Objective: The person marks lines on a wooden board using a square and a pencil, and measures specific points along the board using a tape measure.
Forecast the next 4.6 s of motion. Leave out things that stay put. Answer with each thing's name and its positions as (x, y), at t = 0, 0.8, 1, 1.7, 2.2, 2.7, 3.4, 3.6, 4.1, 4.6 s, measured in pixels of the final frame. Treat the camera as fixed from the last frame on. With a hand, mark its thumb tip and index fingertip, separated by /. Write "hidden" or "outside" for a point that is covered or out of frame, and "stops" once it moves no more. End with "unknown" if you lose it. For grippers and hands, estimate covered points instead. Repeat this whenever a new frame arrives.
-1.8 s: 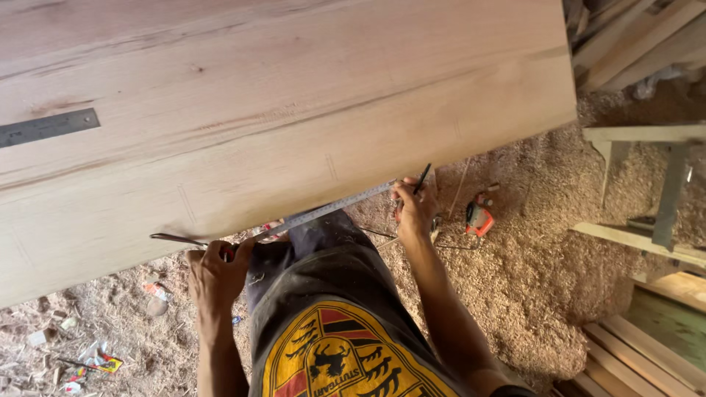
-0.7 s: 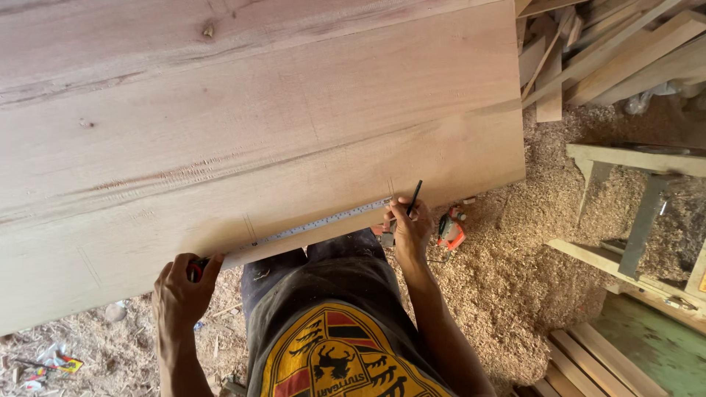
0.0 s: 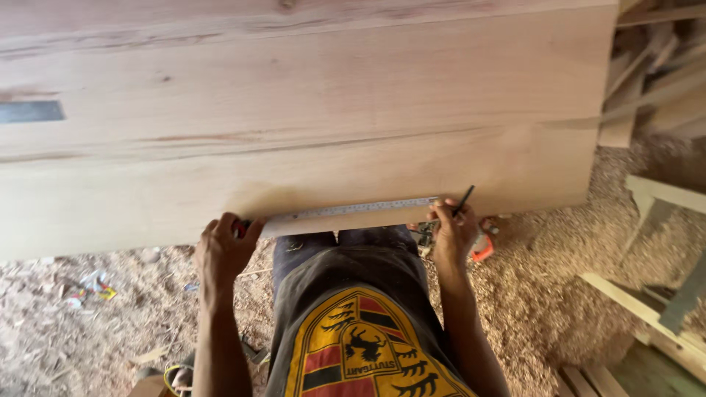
red and black tape measure: (239, 228) (232, 233) (236, 232) (285, 246) (336, 234) (355, 216) (367, 199) (365, 197) (356, 191) (355, 188)
black pencil: (462, 202) (459, 199) (461, 199) (444, 197) (418, 192) (621, 212) (610, 190) stops
left hand: (259, 224)/(238, 230) (261, 219)/(237, 226) (261, 219)/(238, 224) (287, 230)/(275, 236) (329, 214)/(318, 216) (322, 206)/(306, 209) (322, 203)/(305, 210) (324, 203)/(306, 208) (319, 199)/(300, 206) (318, 193)/(298, 200)
right hand: (438, 203)/(451, 199) (436, 201)/(445, 199) (437, 202)/(447, 199) (425, 204)/(421, 195) (396, 207)/(394, 198) (596, 199)/(587, 197) (587, 184)/(586, 181) (584, 189)/(583, 187) stops

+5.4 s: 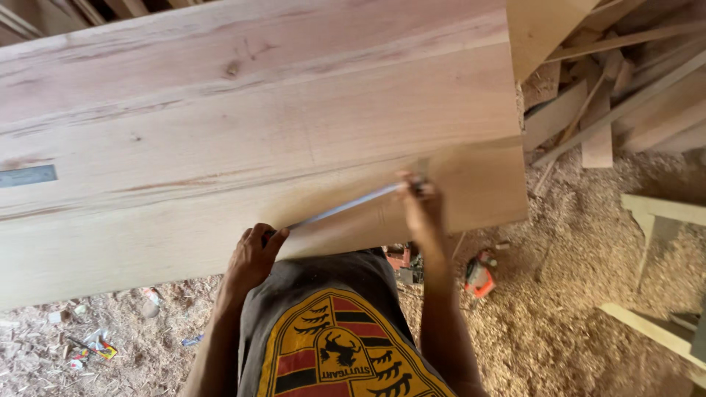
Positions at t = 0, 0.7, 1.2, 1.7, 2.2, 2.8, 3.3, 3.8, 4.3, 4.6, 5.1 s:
red and black tape measure: (268, 237) (107, 287) outside outside outside stops
steel try square with orange handle: (13, 178) (13, 178) (13, 178) (13, 178) (33, 190) (49, 303) outside outside outside outside outside
black pencil: (418, 185) (288, 183) (187, 247) (191, 262) (186, 299) (133, 312) (69, 330) outside outside outside outside
left hand: (284, 233)/(273, 235) (154, 267)/(135, 259) (18, 255)/outside outside outside outside outside outside outside outside outside
right hand: (404, 179)/(399, 179) (277, 192)/(277, 187) (173, 253)/(181, 247) (179, 265)/(192, 256) (175, 301)/(185, 289) (123, 320)/(134, 312) (55, 336)/(71, 332) outside outside outside outside

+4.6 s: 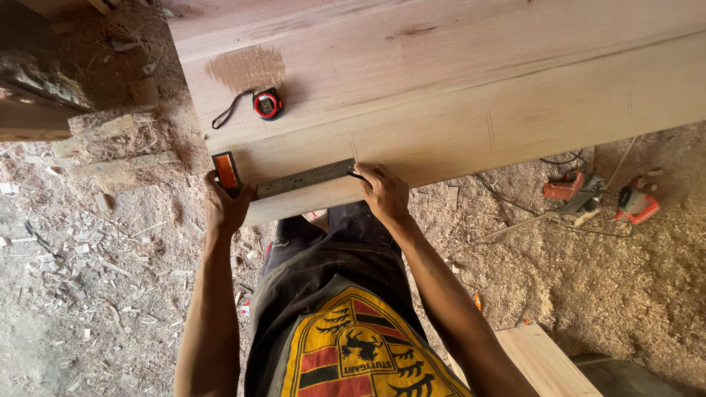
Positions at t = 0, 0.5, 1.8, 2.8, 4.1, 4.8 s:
black pencil: (360, 176) (359, 176) (373, 150) (370, 152) (355, 157) (355, 157)
right hand: (362, 180)/(357, 165) (362, 178)/(357, 165) (353, 154)/(354, 161) (350, 154)/(351, 160) (333, 161)/(336, 164) (334, 161)/(336, 163)

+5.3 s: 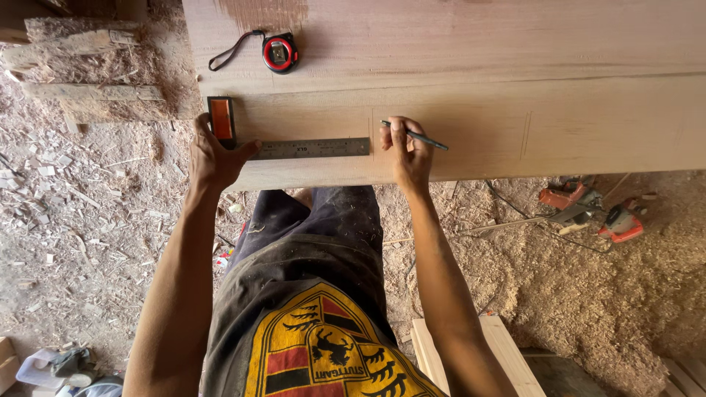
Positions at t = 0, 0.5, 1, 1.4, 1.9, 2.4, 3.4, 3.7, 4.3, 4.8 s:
steel try square with orange handle: (291, 149) (298, 148) (275, 181) (284, 181) (370, 155) (429, 138) (433, 132) stops
black pencil: (416, 136) (396, 145) (388, 142) (404, 142) (470, 167) (522, 157) (528, 154) stops
left hand: (259, 147)/(211, 119) (260, 145)/(214, 123) (219, 175)/(206, 172) (229, 172)/(218, 175) (318, 140)/(303, 145) (377, 126)/(357, 128) (396, 130)/(350, 116) stops
right hand: (398, 125)/(387, 122) (378, 137)/(375, 133) (371, 138)/(367, 133) (386, 135)/(381, 129) (452, 155)/(458, 142) (512, 141)/(513, 133) stops

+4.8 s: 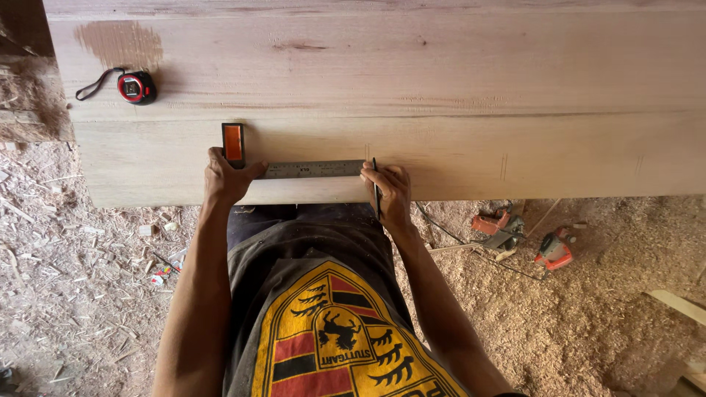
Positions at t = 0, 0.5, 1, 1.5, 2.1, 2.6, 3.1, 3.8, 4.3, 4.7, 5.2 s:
steel try square with orange handle: (295, 170) (295, 167) (294, 167) (293, 167) (292, 168) (292, 167) (277, 173) (259, 196) (303, 204) (353, 218) (395, 206)
black pencil: (376, 189) (384, 170) (371, 150) (372, 151) (374, 151) (372, 153) (372, 153) (371, 153) (433, 175) (465, 206) (503, 205)
left hand: (265, 166)/(219, 152) (267, 163)/(213, 148) (267, 161)/(218, 147) (265, 161)/(220, 148) (265, 162)/(219, 148) (265, 162)/(216, 147) (227, 167)/(214, 171) (212, 191)/(199, 198) (255, 198)/(239, 200) (310, 216)/(301, 225) (346, 199)/(332, 203)
right hand: (364, 177)/(364, 170) (375, 161)/(371, 150) (351, 152)/(350, 154) (351, 151)/(350, 155) (352, 153)/(352, 155) (351, 152)/(350, 154) (352, 151)/(349, 150) (352, 151)/(348, 151) (418, 161)/(412, 151) (446, 195)/(448, 185) (485, 194)/(491, 183)

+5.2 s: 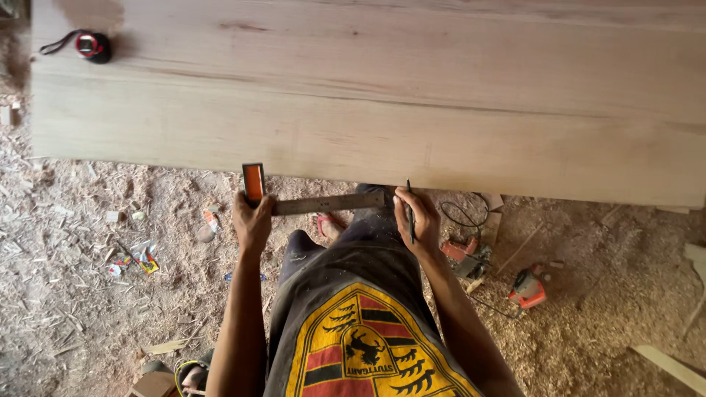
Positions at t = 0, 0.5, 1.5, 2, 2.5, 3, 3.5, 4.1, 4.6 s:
steel try square with orange handle: (313, 205) (334, 172) (343, 164) (342, 165) stops
black pencil: (410, 212) (425, 194) (429, 189) (429, 187) (429, 181) (418, 154) (415, 155) (416, 153) (457, 150)
left hand: (271, 195)/(259, 199) (297, 158)/(280, 158) (312, 159)/(276, 150) stops
right hand: (396, 200)/(399, 189) (415, 183)/(415, 175) (417, 177)/(416, 170) (414, 176)/(415, 170) (418, 169)/(415, 160) (396, 155)/(394, 157) (394, 157)/(394, 156) (396, 155)/(394, 155) (445, 141)/(431, 142)

